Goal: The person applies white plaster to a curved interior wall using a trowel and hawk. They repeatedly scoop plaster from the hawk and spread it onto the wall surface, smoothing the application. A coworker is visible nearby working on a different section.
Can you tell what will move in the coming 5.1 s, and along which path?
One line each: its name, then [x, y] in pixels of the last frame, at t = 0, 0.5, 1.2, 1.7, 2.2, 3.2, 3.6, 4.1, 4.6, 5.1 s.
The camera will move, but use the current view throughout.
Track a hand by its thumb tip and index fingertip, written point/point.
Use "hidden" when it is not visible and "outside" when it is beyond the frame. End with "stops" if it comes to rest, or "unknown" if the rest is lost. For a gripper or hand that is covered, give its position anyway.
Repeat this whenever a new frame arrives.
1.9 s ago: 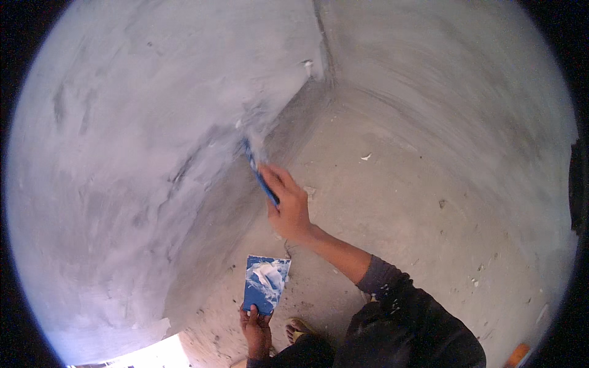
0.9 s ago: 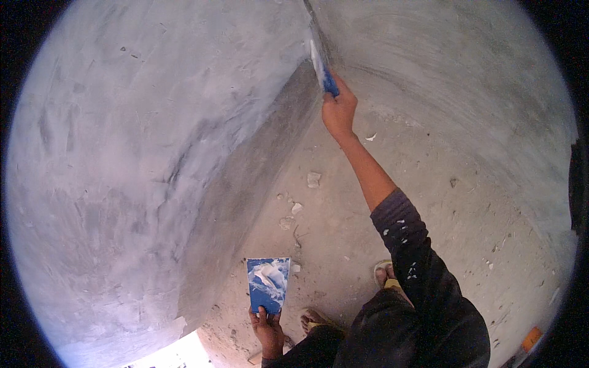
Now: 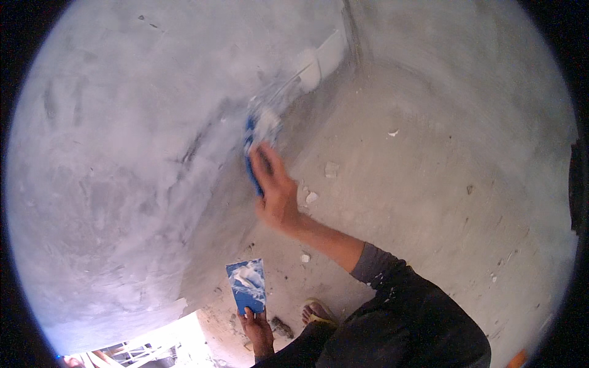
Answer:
blue plaster-smeared scraper: [260, 143] [311, 67] [196, 148] [183, 157] [240, 181] [224, 102] [257, 92] [201, 183] [166, 158] [236, 47]
blue scraper with lump of white plaster: [248, 286] [258, 290] [263, 290] [260, 290] [265, 300] [269, 292] [274, 286] [273, 285] [265, 291] [264, 289]
left hand: [247, 309]/[244, 302] [252, 311]/[249, 305] [256, 312]/[252, 306] [252, 310]/[251, 304] [258, 320]/[256, 316] [262, 312]/[260, 304] [269, 308]/[267, 300] [267, 307]/[268, 299] [260, 312]/[260, 305] [261, 313]/[260, 307]
right hand: [262, 190]/[255, 149] [314, 90]/[315, 61] [218, 180]/[192, 179] [224, 189]/[186, 182] [270, 192]/[247, 187] [238, 121]/[218, 96] [271, 116]/[256, 87] [224, 188]/[197, 169] [191, 166]/[160, 143] [241, 72]/[236, 43]

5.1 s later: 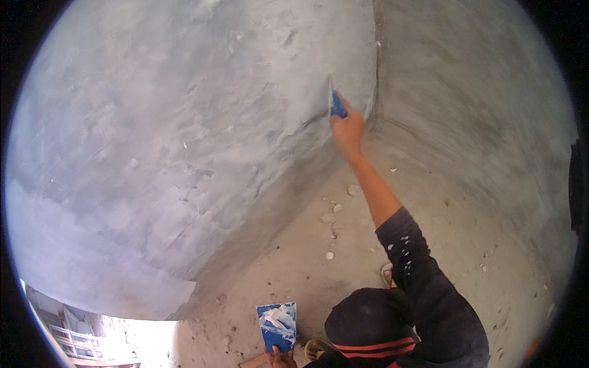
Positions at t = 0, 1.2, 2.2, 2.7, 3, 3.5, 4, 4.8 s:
blue plaster-smeared scraper: [336, 101] [364, 79] [295, 161] [283, 145] [330, 114] [315, 147] [248, 187] [301, 153]
blue scraper with lump of white plaster: [278, 326] [274, 318] [272, 318] [275, 321] [277, 323] [278, 323] [279, 321] [268, 309]
left hand: [272, 348]/[268, 343] [269, 340]/[261, 334] [263, 341]/[260, 340] [271, 343]/[265, 341] [274, 345]/[267, 341] [273, 344]/[271, 339] [271, 338]/[269, 333] [264, 335]/[265, 328]
right hand: [334, 122]/[335, 98] [359, 99]/[364, 68] [311, 188]/[293, 157] [289, 182]/[279, 149] [324, 147]/[322, 111] [327, 161]/[319, 130] [282, 209]/[262, 178] [336, 182]/[312, 144]

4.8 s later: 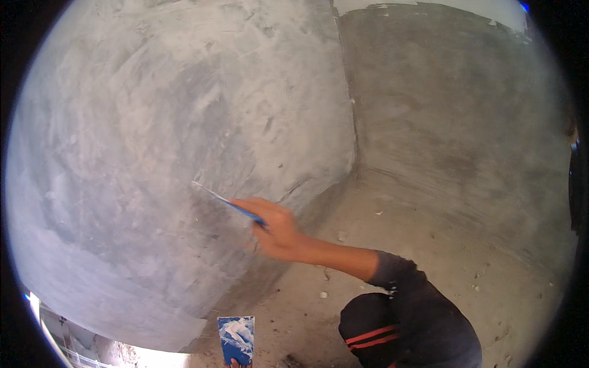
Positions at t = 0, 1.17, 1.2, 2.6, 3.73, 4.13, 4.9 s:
blue plaster-smeared scraper: [232, 204] [335, 286] [336, 285] [264, 181] [307, 181] [320, 172] [311, 185]
blue scraper with lump of white plaster: [237, 339] [250, 336] stops
right hand: [258, 224]/[236, 199] [347, 280]/[349, 280] [347, 280]/[349, 281] [262, 208]/[266, 177] [309, 197]/[307, 178] [319, 191]/[319, 171] [316, 200]/[311, 181]

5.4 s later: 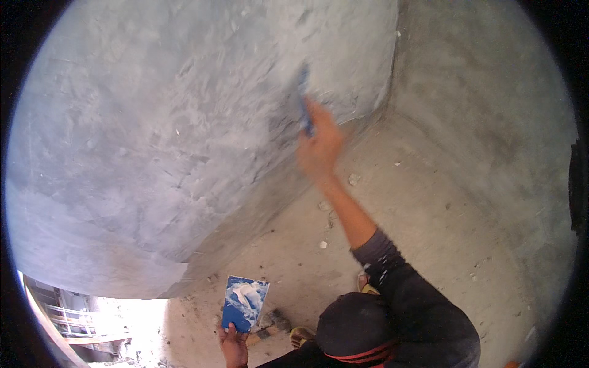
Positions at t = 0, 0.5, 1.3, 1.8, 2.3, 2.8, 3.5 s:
blue plaster-smeared scraper: [305, 101] [305, 96] [286, 110] [329, 57] [318, 107] [246, 156] [216, 217]
right hand: [306, 139]/[304, 105] [305, 131]/[309, 93] [286, 133]/[281, 103] [328, 84]/[335, 52] [318, 129]/[316, 97] [257, 188]/[245, 156] [245, 245]/[223, 218]

